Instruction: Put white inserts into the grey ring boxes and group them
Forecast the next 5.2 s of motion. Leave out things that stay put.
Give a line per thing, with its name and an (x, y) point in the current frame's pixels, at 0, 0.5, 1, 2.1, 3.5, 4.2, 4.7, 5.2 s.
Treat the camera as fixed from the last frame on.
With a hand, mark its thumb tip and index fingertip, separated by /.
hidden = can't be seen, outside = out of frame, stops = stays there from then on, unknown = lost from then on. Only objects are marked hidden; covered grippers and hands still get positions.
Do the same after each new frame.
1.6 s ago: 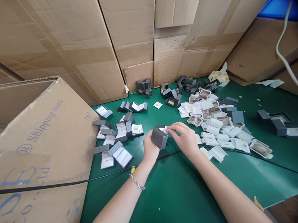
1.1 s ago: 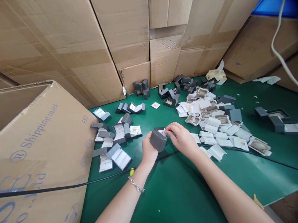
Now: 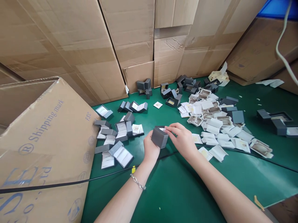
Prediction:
grey ring box with white lining: (160, 137) (160, 137) (159, 138) (161, 133) (147, 115) (132, 101) stops
grey hinged ring box: (174, 101) (174, 101) (174, 101) (174, 101) (174, 101) (173, 101) (160, 135) (159, 133)
left hand: (164, 135)/(162, 132) (163, 136)/(162, 133) (168, 135)/(164, 132) (162, 130)/(165, 131) (159, 131)/(159, 138) (159, 129)/(161, 130) (162, 130)/(161, 126) (157, 129)/(158, 127)
right hand: (167, 130)/(164, 130) (167, 131)/(165, 133) (168, 130)/(166, 129) (167, 137)/(171, 144) (149, 114)/(151, 112) (175, 98)/(179, 91) (158, 126)/(150, 122) (196, 110)/(194, 107)

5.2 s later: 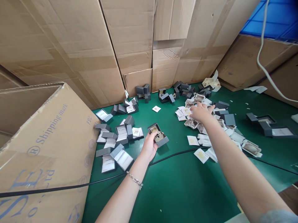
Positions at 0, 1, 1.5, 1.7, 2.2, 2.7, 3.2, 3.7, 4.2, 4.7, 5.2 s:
grey hinged ring box: (158, 135) (160, 136) (162, 137) (164, 138) (165, 137) (165, 138) (160, 137) (164, 141) (167, 143) (159, 136) (155, 134)
white folded liner strip: hidden (165, 129) (167, 134) (166, 135) (165, 137) (165, 139) (163, 137) (162, 136) (161, 136) (160, 136) (154, 133)
left hand: (157, 132)/(157, 130) (155, 131)/(159, 128) (163, 137)/(160, 128) (163, 141)/(162, 129) (163, 143)/(161, 128) (164, 135)/(162, 129) (159, 134)/(159, 132) (162, 139)/(164, 133) (163, 143)/(168, 136) (158, 131)/(155, 127) (158, 136)/(155, 128)
right hand: (193, 113)/(191, 110) (170, 129)/(170, 129) (169, 132)/(169, 128) (169, 133)/(170, 126) (167, 135)/(167, 129) (167, 137)/(165, 129) (163, 139)/(163, 127) (163, 142)/(159, 135) (166, 144)/(161, 137) (166, 137)/(161, 130) (156, 111)/(158, 109)

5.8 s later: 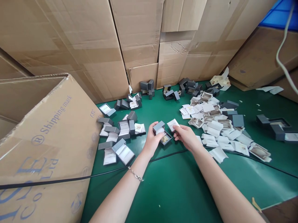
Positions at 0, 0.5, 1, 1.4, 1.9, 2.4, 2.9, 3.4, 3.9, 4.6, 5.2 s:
grey hinged ring box: (162, 133) (161, 132) (160, 131) (159, 130) (160, 131) (160, 131) (159, 131) (158, 131) (162, 130) (164, 133) (168, 130)
white folded liner strip: (161, 131) (160, 133) (160, 133) (159, 133) (160, 133) (160, 132) (159, 133) hidden hidden hidden (167, 129)
white square lid insert: (173, 125) (171, 129) (171, 129) (170, 126) (174, 123) (173, 130) (176, 129) (169, 132) (167, 134) hidden hidden
left hand: (163, 132)/(159, 123) (159, 128)/(156, 124) (157, 126)/(156, 124) (157, 126)/(156, 124) (158, 126)/(156, 124) (158, 127)/(156, 124) (157, 126)/(155, 124) (158, 126)/(157, 123) (163, 130)/(158, 122) (169, 138)/(160, 128) (161, 133)/(158, 124)
right hand: (173, 125)/(173, 131) (169, 130)/(168, 125) (170, 130)/(169, 129) (171, 128)/(172, 131) (177, 126)/(176, 121) (173, 129)/(176, 130) (176, 129)/(174, 126) (171, 129)/(169, 123) (168, 132)/(168, 129) (168, 129)/(166, 128) (172, 125)/(165, 121)

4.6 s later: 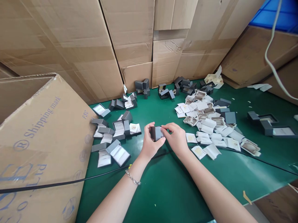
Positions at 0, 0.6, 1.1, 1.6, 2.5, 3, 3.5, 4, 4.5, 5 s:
grey hinged ring box: (157, 133) (162, 130) (155, 116) (155, 116) (155, 116) (155, 116) (155, 116) (157, 127) (157, 128) (158, 131)
white ring cushion insert: (190, 121) (190, 121) (188, 121) (168, 126) (161, 132) (161, 129) (149, 109) (157, 126) (157, 122) (158, 126)
left hand: (164, 138)/(155, 127) (155, 133)/(152, 124) (153, 130)/(153, 128) (158, 129)/(156, 125) (162, 131)/(163, 133) (154, 126)/(161, 128) (147, 123)/(151, 122) (158, 134)/(153, 121) (159, 134)/(156, 133) (160, 135)/(155, 124)
right hand: (163, 128)/(161, 128) (166, 124)/(160, 120) (182, 120)/(187, 110) (170, 128)/(167, 117) (162, 137)/(158, 127) (159, 133)/(156, 122) (146, 110)/(148, 107) (156, 125)/(153, 123) (157, 129)/(158, 117) (162, 130)/(154, 121)

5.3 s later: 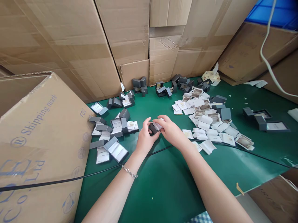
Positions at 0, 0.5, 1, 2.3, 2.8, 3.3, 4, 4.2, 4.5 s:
grey hinged ring box: (154, 128) (156, 127) (158, 127) (161, 122) (156, 124) (156, 124) (131, 106) stops
white ring cushion insert: (157, 126) (158, 127) (157, 127) hidden (154, 128) (155, 127) (130, 109) stops
left hand: (158, 133)/(151, 119) (159, 133)/(150, 117) (156, 132)/(152, 118) (150, 132)/(150, 121) (157, 133)/(151, 125) (157, 132)/(151, 126) (151, 129)/(143, 116) (151, 129)/(147, 117) (151, 129)/(148, 119)
right hand: (165, 129)/(153, 122) (163, 131)/(152, 124) (155, 127)/(153, 124) (150, 133)/(149, 123) (166, 135)/(156, 126) (165, 139)/(157, 131) (154, 105)/(146, 101) (165, 93)/(166, 85) (164, 95)/(164, 89)

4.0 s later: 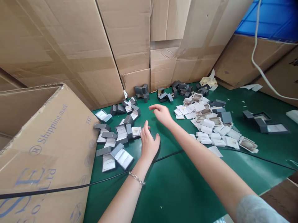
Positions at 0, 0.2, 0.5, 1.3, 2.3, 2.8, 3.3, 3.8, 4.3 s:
grey hinged ring box: (169, 98) (169, 98) (167, 98) (159, 130) (160, 130) (160, 130) (161, 130) (161, 129) (165, 129)
grey hinged ring box: (162, 95) (162, 95) (161, 96) (144, 122) stops
white folded liner strip: (215, 152) hidden hidden hidden hidden (214, 152) (204, 129) (165, 129) (165, 131)
left hand: (155, 135)/(147, 123) (155, 135)/(150, 124) (155, 135)/(152, 125) (158, 134)/(156, 135) (159, 133)/(158, 129) (160, 135)/(159, 128) (160, 136)/(160, 128) (163, 138)/(162, 138) (161, 137)/(163, 139)
right hand: (157, 111)/(149, 108) (166, 100)/(167, 92) (165, 101)/(165, 96) (162, 134)/(162, 135) (187, 127)/(183, 123) (212, 152)/(218, 152) (203, 132)/(197, 128) (165, 130)/(165, 130) (167, 131)/(164, 130)

